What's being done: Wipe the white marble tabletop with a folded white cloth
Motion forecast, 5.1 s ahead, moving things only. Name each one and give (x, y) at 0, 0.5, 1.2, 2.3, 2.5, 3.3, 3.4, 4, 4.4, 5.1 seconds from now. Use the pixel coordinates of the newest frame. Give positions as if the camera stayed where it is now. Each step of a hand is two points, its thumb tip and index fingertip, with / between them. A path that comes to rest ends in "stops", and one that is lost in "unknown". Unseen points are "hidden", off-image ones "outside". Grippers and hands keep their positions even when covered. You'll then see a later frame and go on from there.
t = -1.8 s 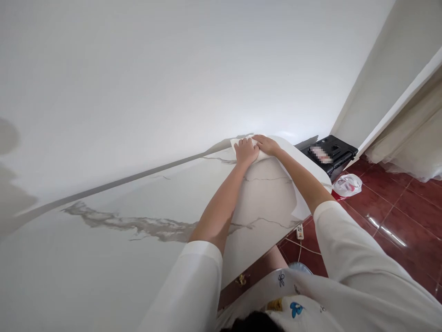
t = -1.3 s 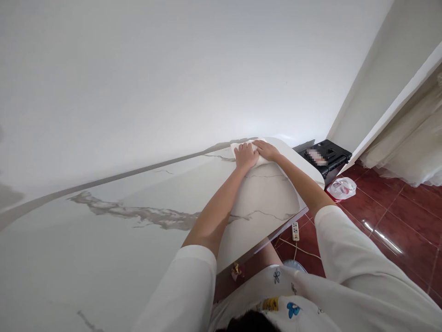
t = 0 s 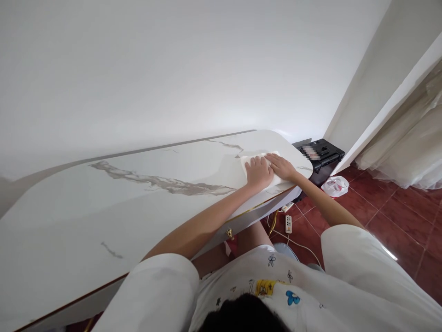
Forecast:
folded white cloth: (263, 170) (271, 174) (264, 156) (251, 140) (251, 140) (260, 147) (261, 151) (275, 163) (280, 171) (289, 157)
left hand: (267, 167)/(263, 159) (278, 169)/(271, 161) (268, 151)/(263, 147) (256, 135)/(253, 134) (256, 134)/(253, 133) (265, 143)/(262, 140) (268, 146)/(263, 142) (281, 159)/(276, 153) (288, 166)/(281, 158) (292, 153)/(288, 149)
right hand: (269, 164)/(262, 157) (278, 167)/(270, 159) (269, 150)/(262, 144) (258, 136)/(252, 132) (259, 135)/(253, 130) (267, 143)/(261, 138) (269, 145)/(263, 140) (281, 157)/(274, 151) (287, 163)/(279, 156) (292, 153)/(286, 147)

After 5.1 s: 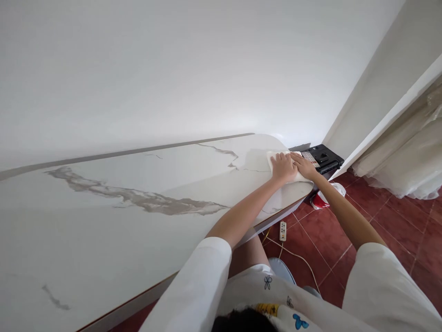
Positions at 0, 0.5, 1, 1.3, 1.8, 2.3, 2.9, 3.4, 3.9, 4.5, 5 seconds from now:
folded white cloth: (289, 166) (275, 153) (266, 146) (265, 143) (264, 139) (263, 141) (259, 149) (227, 166) (83, 235) outside outside
left hand: (293, 163)/(288, 158) (280, 151)/(278, 146) (272, 143)/(271, 140) (270, 140)/(268, 137) (268, 136)/(266, 134) (268, 140)/(265, 135) (264, 147)/(261, 142) (232, 168)/(230, 158) (68, 253)/(82, 220) outside outside
right hand: (292, 162)/(286, 155) (282, 150)/(276, 144) (275, 143)/(271, 137) (271, 139)/(267, 134) (271, 136)/(267, 132) (270, 138)/(267, 134) (266, 146)/(261, 140) (236, 162)/(233, 156) (86, 240)/(89, 214) outside outside

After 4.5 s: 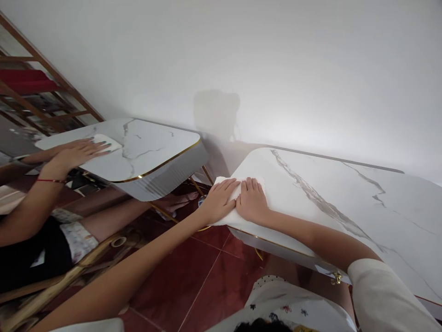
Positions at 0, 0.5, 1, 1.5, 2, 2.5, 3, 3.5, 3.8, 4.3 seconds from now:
folded white cloth: (236, 196) (242, 178) (252, 164) (261, 155) (267, 156) (267, 162) (261, 174) (253, 185) (251, 189) (252, 200)
left hand: (235, 198)/(241, 184) (241, 176)/(245, 166) (251, 163)/(254, 156) (262, 154)/(264, 148) (266, 155)/(270, 149) (265, 160)/(270, 154) (259, 173)/(265, 164) (252, 186)/(258, 173) (249, 191)/(256, 177) (250, 201)/(256, 185)
right hand: (237, 196)/(240, 180) (246, 173)/(247, 164) (255, 160)/(253, 155) (266, 151)/(264, 146) (270, 154)/(272, 149) (269, 160)/(272, 154) (262, 172)/(267, 163) (255, 183)/(260, 172) (252, 189)/(258, 176) (254, 199)/(258, 184)

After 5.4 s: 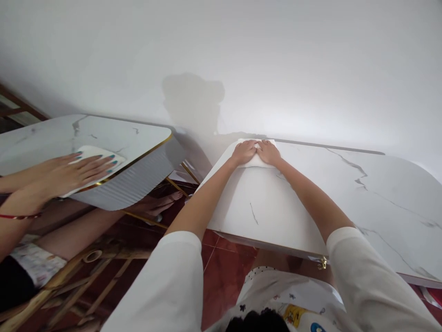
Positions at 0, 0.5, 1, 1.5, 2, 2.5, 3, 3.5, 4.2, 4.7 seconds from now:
folded white cloth: (256, 152) (262, 145) (266, 145) (268, 150) (260, 163) (247, 189) (242, 209) (258, 205) (266, 158) (270, 150)
left hand: (255, 148)/(259, 142) (260, 140)/(264, 136) (264, 141)/(268, 136) (265, 148)/(271, 142) (257, 162)/(263, 154) (244, 188)/(252, 175) (238, 207)/(248, 191) (257, 201)/(262, 185) (264, 154)/(269, 148) (268, 146)/(272, 140)
right hand: (259, 148)/(257, 143) (265, 141)/(263, 136) (269, 141)/(267, 136) (269, 148)/(269, 141) (262, 162)/(263, 153) (245, 190)/(251, 173) (242, 211)/(248, 189) (260, 204)/(263, 185) (268, 155)/(268, 146) (271, 147)/(272, 139)

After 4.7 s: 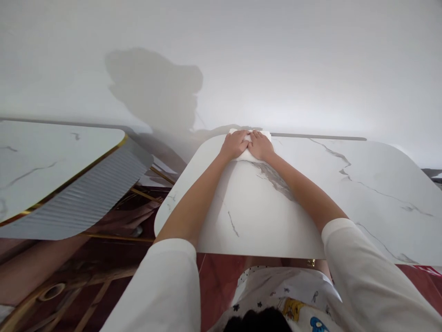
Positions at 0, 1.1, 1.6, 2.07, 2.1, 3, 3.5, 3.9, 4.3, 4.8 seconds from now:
folded white cloth: (249, 145) (256, 153) (252, 175) (247, 210) (246, 212) (263, 165) (265, 148) (266, 143) (271, 142) (275, 151)
left hand: (246, 141)/(251, 133) (253, 149)/(260, 142) (248, 174)/(254, 163) (243, 210)/(249, 190) (243, 212)/(249, 192) (262, 163)/(269, 153) (263, 146)/(268, 136) (266, 139)/(271, 133) (275, 138)/(276, 132) (271, 150)/(280, 141)
right hand: (250, 142)/(251, 132) (258, 151)/(260, 140) (253, 175)/(255, 160) (247, 212)/(251, 189) (247, 214)/(251, 191) (265, 162)/(264, 151) (265, 144)/(264, 136) (267, 138)/(267, 132) (269, 138)/(271, 131) (272, 148)/(275, 139)

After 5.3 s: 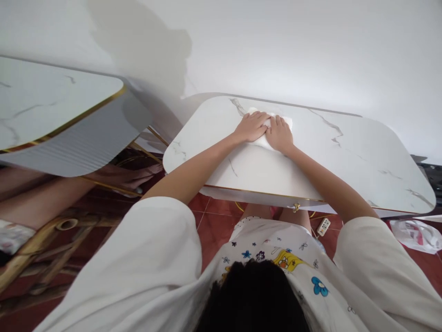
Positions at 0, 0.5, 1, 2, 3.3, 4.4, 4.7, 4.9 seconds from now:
folded white cloth: (267, 129) (262, 152) (269, 169) (274, 126) (281, 111) (276, 134) (272, 145) (269, 152)
left hand: (264, 126)/(272, 119) (259, 149)/(267, 137) (264, 165)/(270, 152) (271, 119)/(276, 115) (283, 106)/(285, 101) (275, 130)/(280, 121) (272, 140)/(275, 129) (268, 148)/(272, 136)
right hand: (267, 126)/(269, 117) (263, 148)/(264, 136) (269, 166)/(265, 149) (276, 119)/(273, 116) (287, 106)/(284, 102) (280, 129)/(279, 122) (276, 140)/(275, 130) (272, 148)/(274, 137)

